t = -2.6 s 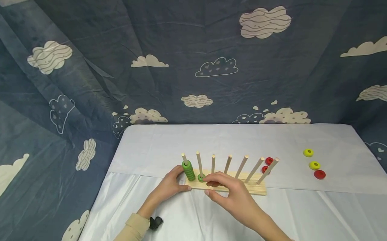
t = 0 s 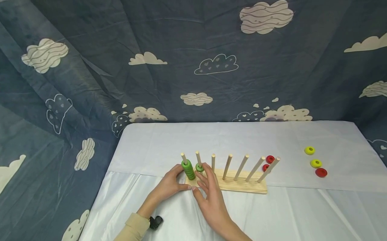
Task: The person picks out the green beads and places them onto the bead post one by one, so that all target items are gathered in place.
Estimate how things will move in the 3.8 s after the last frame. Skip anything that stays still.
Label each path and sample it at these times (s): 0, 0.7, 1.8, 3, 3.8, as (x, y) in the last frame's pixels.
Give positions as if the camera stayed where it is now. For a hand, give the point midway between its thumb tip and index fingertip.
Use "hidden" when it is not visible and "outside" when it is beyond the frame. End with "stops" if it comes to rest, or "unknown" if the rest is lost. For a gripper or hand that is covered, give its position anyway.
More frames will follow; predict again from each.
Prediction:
green ring bead: (200, 167) (198, 160) (197, 155) (197, 150) (182, 153)
right hand: (203, 173) (203, 167) (202, 159) (203, 153) (188, 155)

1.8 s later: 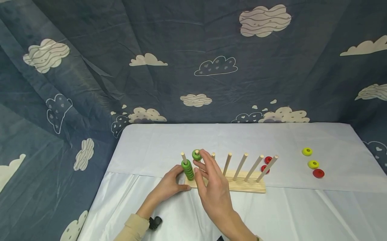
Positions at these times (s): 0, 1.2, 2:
green ring bead: (197, 155) (196, 150) (182, 153)
right hand: (202, 159) (204, 153) (189, 155)

